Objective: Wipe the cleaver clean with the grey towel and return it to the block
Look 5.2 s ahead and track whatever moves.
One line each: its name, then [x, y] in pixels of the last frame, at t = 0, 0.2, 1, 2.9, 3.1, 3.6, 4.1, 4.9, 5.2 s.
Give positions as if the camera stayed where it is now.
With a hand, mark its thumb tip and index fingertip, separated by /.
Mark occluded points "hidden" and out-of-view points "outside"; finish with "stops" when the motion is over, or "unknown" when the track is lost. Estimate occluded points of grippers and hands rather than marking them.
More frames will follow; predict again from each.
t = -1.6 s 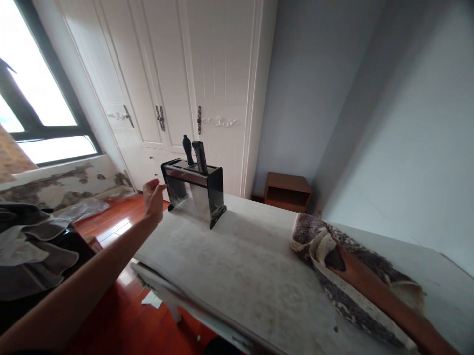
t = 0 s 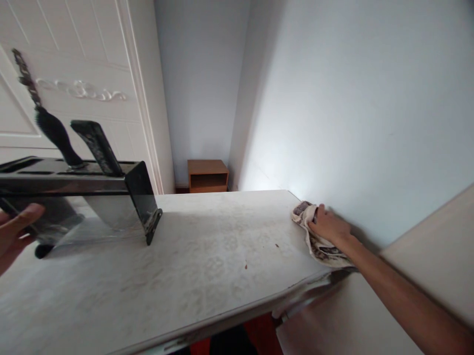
black and clear knife block with knives: hidden hidden [168, 201] [278, 181] stops
right hand: [308, 220]/[317, 207] [302, 218]/[306, 197] [201, 206]/[198, 187] [298, 183]/[297, 184] [298, 187]/[299, 187] [268, 191]/[266, 191] [188, 221]/[188, 220] [206, 206]/[207, 208] [203, 207]/[202, 207]

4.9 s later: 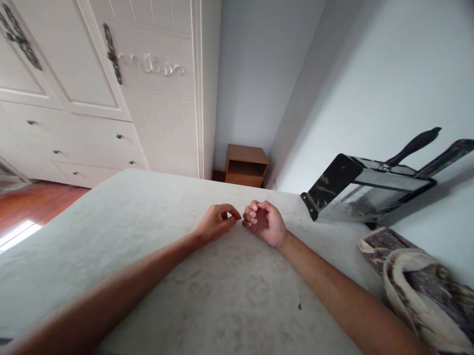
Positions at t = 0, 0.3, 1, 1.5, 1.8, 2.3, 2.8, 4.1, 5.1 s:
left hand: [232, 220]/[239, 221] [231, 225]/[237, 226] [234, 217]/[234, 218] [226, 202]/[229, 203] [226, 201]/[229, 203] [228, 204]/[228, 206] [231, 211]/[226, 215] [234, 215]/[224, 216] [235, 212]/[225, 214]
right hand: [256, 206]/[256, 210] [251, 206]/[250, 207] [250, 208]/[246, 207] [249, 209]/[246, 207] [249, 209]/[246, 207] [249, 209]/[245, 208] [248, 209]/[245, 208] [248, 212]/[243, 212] [403, 217]/[401, 215]

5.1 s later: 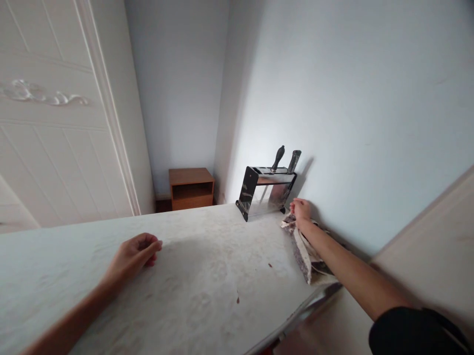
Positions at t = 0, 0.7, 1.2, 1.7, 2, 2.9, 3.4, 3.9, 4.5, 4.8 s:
black and clear knife block with knives: [267, 191] [268, 190] [269, 191] [256, 197] [228, 205] [83, 244] outside outside outside outside
grey patterned towel: [311, 251] [311, 251] [311, 251] [311, 251] [311, 251] [291, 248] [220, 263] [172, 282] [170, 287] [182, 280]
left hand: [166, 243]/[158, 249] [240, 209]/[231, 202] [257, 202]/[246, 186] [241, 213]/[233, 193] [205, 230]/[198, 203] outside/[4, 267] outside unknown
right hand: [292, 202]/[292, 200] [285, 204]/[284, 204] [285, 204]/[282, 203] [281, 208]/[275, 202] [285, 213]/[278, 207] [263, 238]/[269, 223] [187, 272]/[189, 244] [126, 310]/[129, 271] [126, 316]/[138, 254] [145, 305]/[163, 249]

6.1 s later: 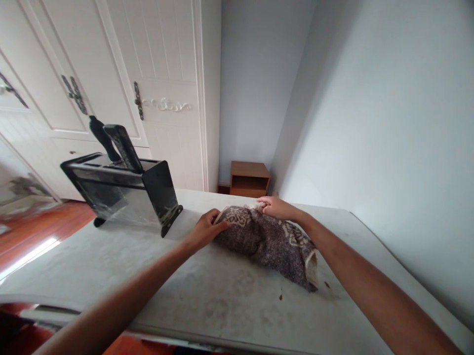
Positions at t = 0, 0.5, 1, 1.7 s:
left hand: [230, 222]/[225, 223] [225, 224]/[234, 206] [235, 231]/[240, 220] [228, 212]/[224, 224]
right hand: [265, 210]/[255, 202] [256, 213]/[249, 202] [248, 227]/[248, 214] [250, 229]/[250, 216]

